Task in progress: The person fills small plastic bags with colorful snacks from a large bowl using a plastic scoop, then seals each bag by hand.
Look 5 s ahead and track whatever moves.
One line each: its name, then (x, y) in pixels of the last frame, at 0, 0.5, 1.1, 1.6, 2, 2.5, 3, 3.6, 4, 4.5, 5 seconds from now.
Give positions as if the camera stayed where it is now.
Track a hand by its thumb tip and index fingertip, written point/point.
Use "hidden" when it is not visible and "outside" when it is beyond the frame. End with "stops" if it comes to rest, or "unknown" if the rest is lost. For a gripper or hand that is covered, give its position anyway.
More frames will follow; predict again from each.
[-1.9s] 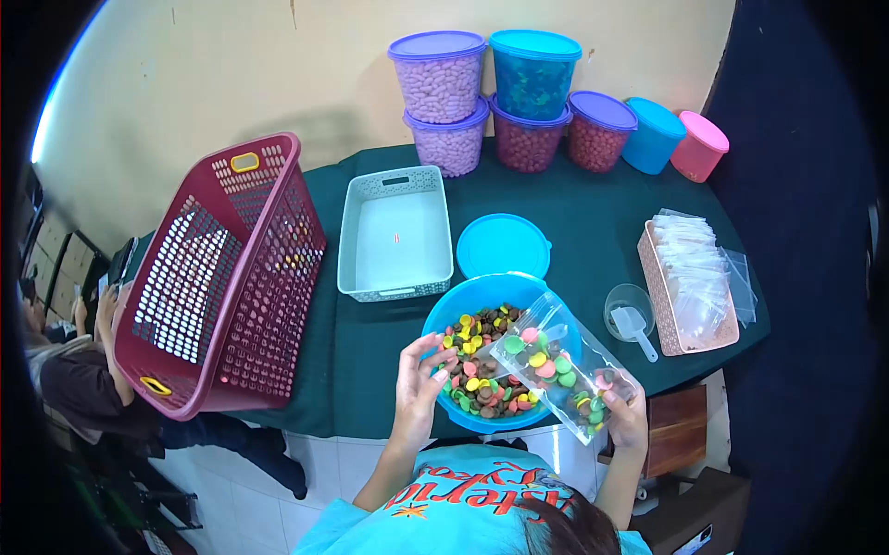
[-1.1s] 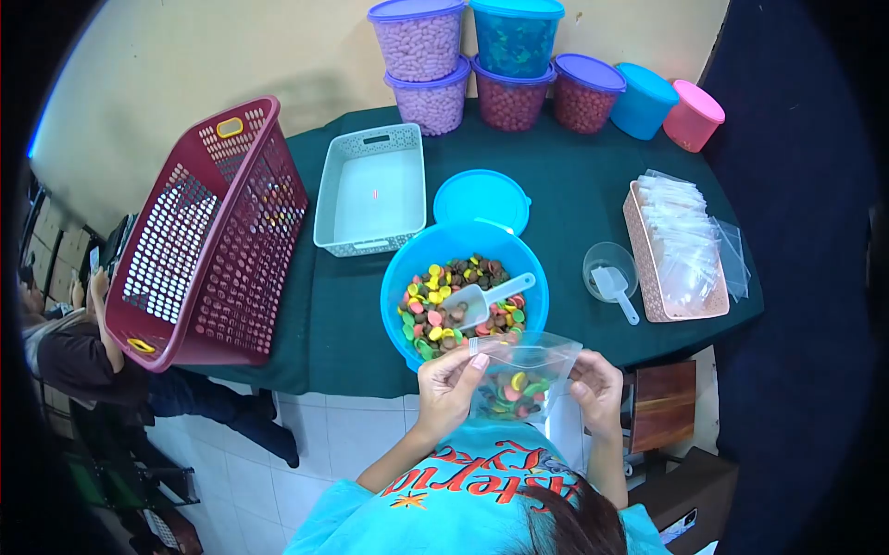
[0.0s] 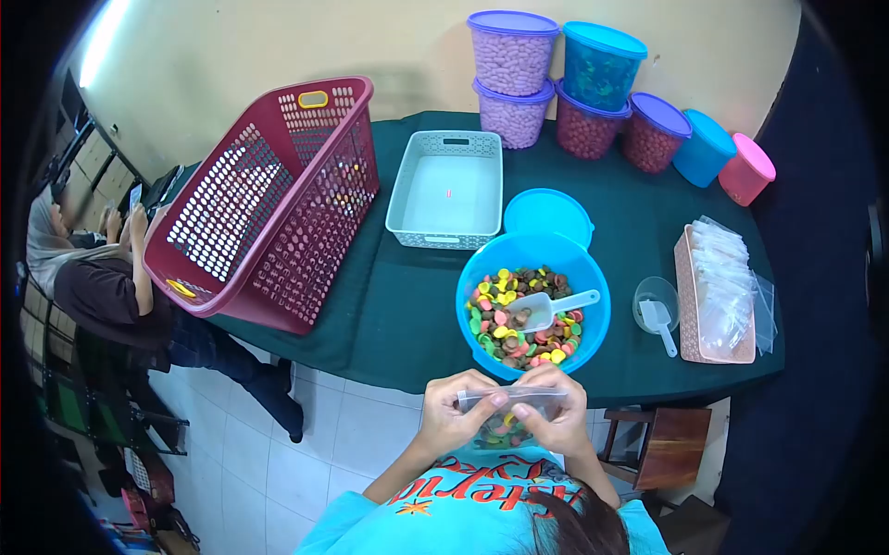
clear zip bag of colorful snacks: (508, 415) (389, 352) (343, 313) (351, 328) (364, 329) (370, 323) (307, 230) (246, 243) hidden hidden hidden
left hand: (501, 396)/(497, 396) (385, 352)/(389, 330) (326, 302)/(327, 299) (320, 312)/(319, 308) (335, 320)/(333, 316) (317, 294)/(314, 299) (262, 297)/(292, 272) (315, 322)/(337, 307) (450, 412)/(477, 398) (638, 484)/(646, 475) (705, 439)/(709, 436)
right hand: (516, 407)/(520, 390) (385, 342)/(381, 316) (342, 306)/(344, 301) (372, 325)/(378, 321) (384, 317)/(405, 328) (372, 370)/(387, 333) (315, 306)/(317, 297) (304, 317)/(300, 307) (461, 450)/(444, 404) (633, 545)/(641, 484) (711, 490)/(706, 441)

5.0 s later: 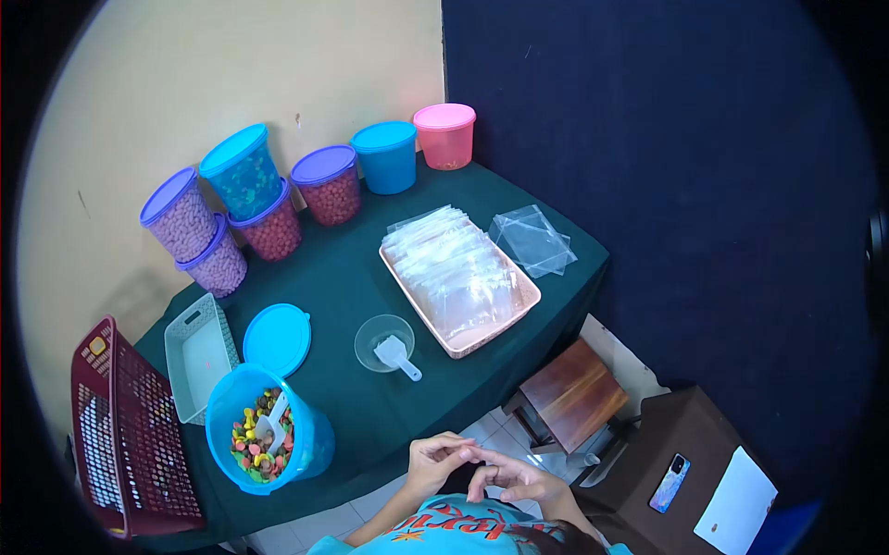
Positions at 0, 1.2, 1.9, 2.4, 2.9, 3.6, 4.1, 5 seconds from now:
clear zip bag: hidden (465, 286) (405, 339) (341, 511) (288, 541) (222, 499) (177, 481) (168, 471)
left hand: (466, 449)/(473, 441) (474, 325)/(463, 315) (370, 411)/(365, 372) (296, 553)/(286, 476) outside/(265, 503) (191, 513)/(210, 463) (154, 485)/(181, 447) (155, 493)/(172, 441)
right hand: (503, 498)/(465, 452) (475, 291)/(476, 280) (423, 308)/(424, 311) (345, 476)/(347, 478) (289, 522)/(251, 512) (232, 485)/(211, 475) (191, 474)/(167, 446) (181, 483)/(160, 463)

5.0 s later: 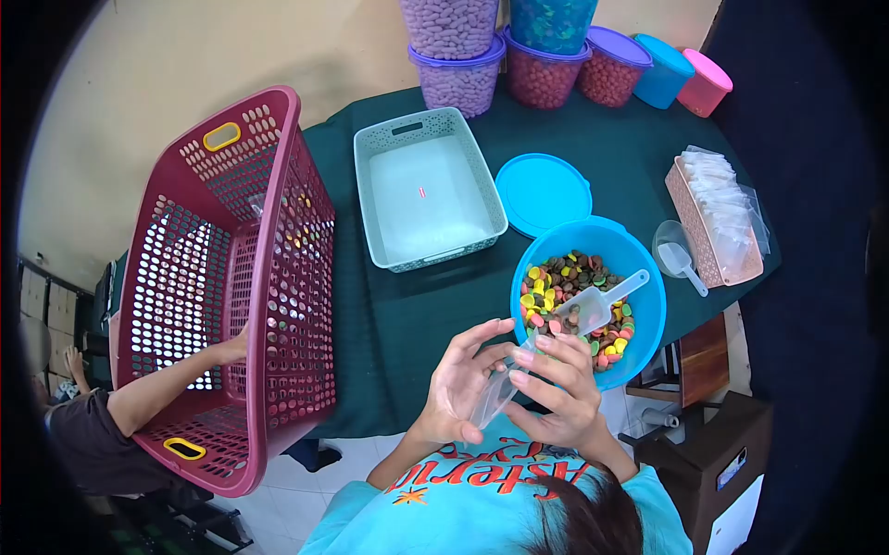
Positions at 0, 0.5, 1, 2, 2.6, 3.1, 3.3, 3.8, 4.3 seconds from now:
clear zip bag: (503, 387) (520, 395) (593, 341) (602, 414) (567, 400) (520, 373) (525, 373) (543, 391) (554, 401)
large translucent plastic scoop: (597, 304) (597, 304) (597, 304) (597, 304) (597, 304) (586, 310) (594, 290) (578, 285) (565, 284)
left hand: (474, 446)/(492, 320) (525, 454)/(529, 334) (511, 399)/(503, 389) (629, 442)/(611, 366) (584, 439)/(569, 353) (524, 425)/(516, 329) (527, 427)/(521, 327) (548, 446)/(538, 348) (571, 454)/(539, 363)
right hand: (504, 402)/(510, 376) (539, 406)/(542, 401) (643, 330)/(643, 321) (644, 404)/(645, 396) (620, 399)/(618, 391) (606, 329)/(600, 286) (612, 313)/(609, 270) (603, 286)/(590, 262) (589, 295)/(568, 265)

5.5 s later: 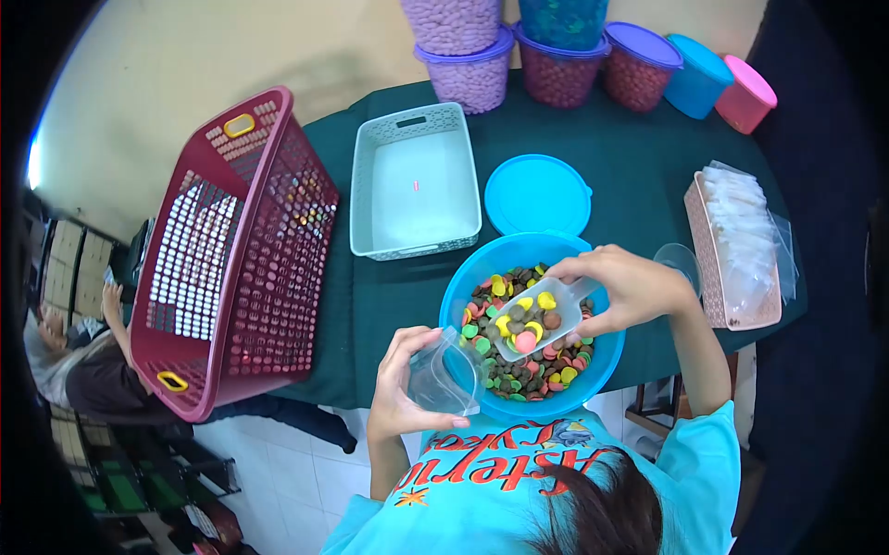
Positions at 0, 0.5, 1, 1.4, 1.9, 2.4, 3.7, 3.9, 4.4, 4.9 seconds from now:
clear zip bag: (444, 377) (484, 366) (435, 382) (423, 417) (409, 434) (402, 394) (408, 404) (409, 415) (403, 404) (404, 382)
large translucent plastic scoop: (540, 315) (507, 358) (550, 313) (555, 259) (548, 298) (542, 281) (524, 362) (518, 371) (504, 381) (505, 300)
left hand: (469, 427)/(441, 336) (496, 415)/(481, 323) (449, 438)/(424, 334) (445, 476)/(401, 375) (432, 484)/(390, 387) (399, 449)/(394, 342) (384, 444)/(400, 350) (388, 458)/(398, 363) (381, 439)/(399, 350) (375, 419)/(408, 331)
right hand: (577, 343)/(549, 285) (560, 376)/(552, 335) (596, 325)/(569, 277) (569, 279)/(560, 261) (576, 308)/(556, 296) (560, 299)/(547, 284) (554, 365)/(527, 348) (555, 379)/(527, 367) (534, 388)/(508, 372) (539, 321)/(509, 288)

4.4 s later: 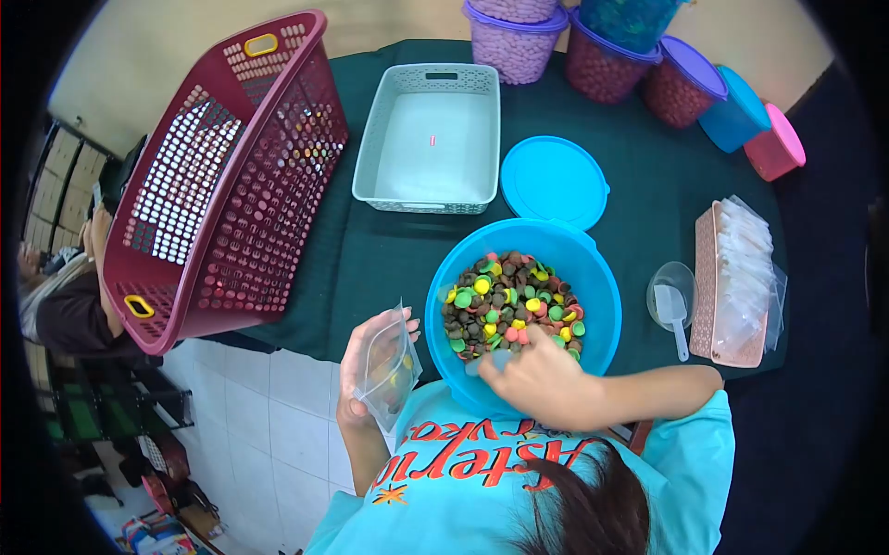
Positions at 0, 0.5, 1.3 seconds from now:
clear zip bag: (388, 372) (393, 347) (380, 375)
large translucent plastic scoop: (495, 364) (512, 278) (489, 278)
left hand: (359, 410)/(390, 309) (357, 386)/(404, 291) (353, 416)/(384, 314)
right hand: (525, 377)/(501, 355) (542, 307)/(519, 267) (542, 328)/(484, 285)

